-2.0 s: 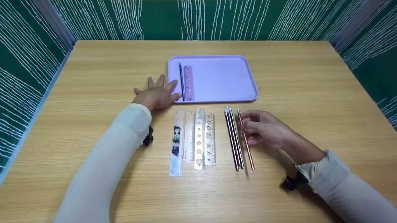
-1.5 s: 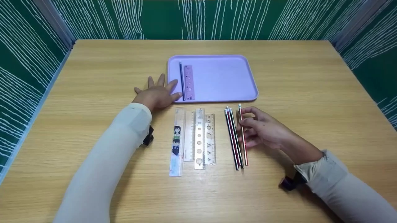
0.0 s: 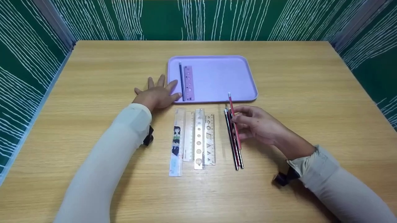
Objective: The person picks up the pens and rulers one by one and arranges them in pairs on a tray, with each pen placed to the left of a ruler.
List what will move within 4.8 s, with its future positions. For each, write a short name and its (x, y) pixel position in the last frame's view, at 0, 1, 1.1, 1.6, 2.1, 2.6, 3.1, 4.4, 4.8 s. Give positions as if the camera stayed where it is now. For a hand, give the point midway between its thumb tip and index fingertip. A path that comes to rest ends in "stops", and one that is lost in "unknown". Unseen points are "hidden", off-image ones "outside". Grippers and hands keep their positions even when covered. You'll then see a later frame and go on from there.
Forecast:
red striped pencil: (235, 121) (229, 112) (228, 110) (226, 106) (223, 103) (219, 99) (214, 93) (204, 84) (203, 83)
right hand: (238, 114) (235, 109) (234, 108) (232, 105) (229, 100) (225, 96) (221, 91) (211, 80) (210, 81)

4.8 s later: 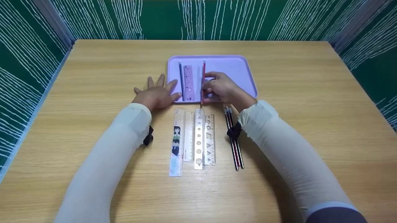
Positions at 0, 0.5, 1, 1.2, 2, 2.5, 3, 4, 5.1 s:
red striped pencil: (203, 83) (203, 81) (200, 78) (198, 77) (195, 81) stops
right hand: (210, 81) (210, 78) (207, 77) (206, 77) (203, 81) (205, 82) (210, 81) (217, 102) (220, 116)

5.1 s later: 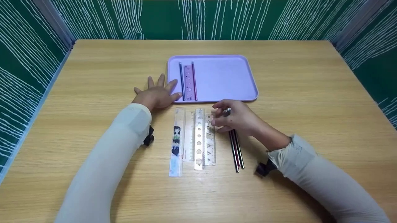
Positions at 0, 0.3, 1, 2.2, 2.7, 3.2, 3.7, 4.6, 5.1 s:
clear ruler with geometric shapes: (210, 140) (210, 140) (210, 140) (209, 139) (210, 139) (212, 135) (214, 130) (213, 123) (214, 121)

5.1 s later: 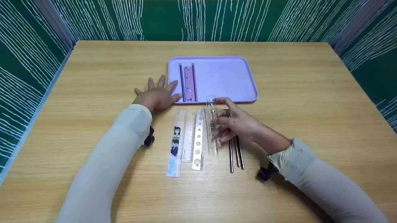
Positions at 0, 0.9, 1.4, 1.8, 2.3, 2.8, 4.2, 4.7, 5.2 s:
clear ruler with geometric shapes: (214, 121) (215, 117) (215, 115) (215, 113) (215, 111) (213, 106) (209, 87) (206, 82) (203, 79)
right hand: (221, 109) (223, 105) (224, 104) (224, 102) (224, 99) (222, 94) (218, 78) (215, 74) (212, 73)

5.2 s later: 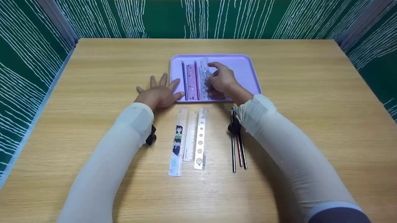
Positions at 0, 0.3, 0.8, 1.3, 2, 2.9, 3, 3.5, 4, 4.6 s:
right hand: (215, 71) (215, 72) (215, 74) (218, 72) (234, 75) (246, 98) (246, 100) (245, 111) (242, 115) (242, 119)

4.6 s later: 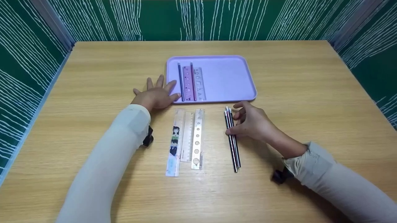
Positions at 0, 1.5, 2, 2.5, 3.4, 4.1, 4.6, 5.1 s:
dark green striped pencil: (235, 138) (240, 132) (240, 126) (237, 122) (235, 115) (232, 113) (229, 108) (226, 103)
right hand: (238, 119) (242, 116) (241, 111) (242, 112) (239, 108) (238, 111) (235, 107) (232, 102)

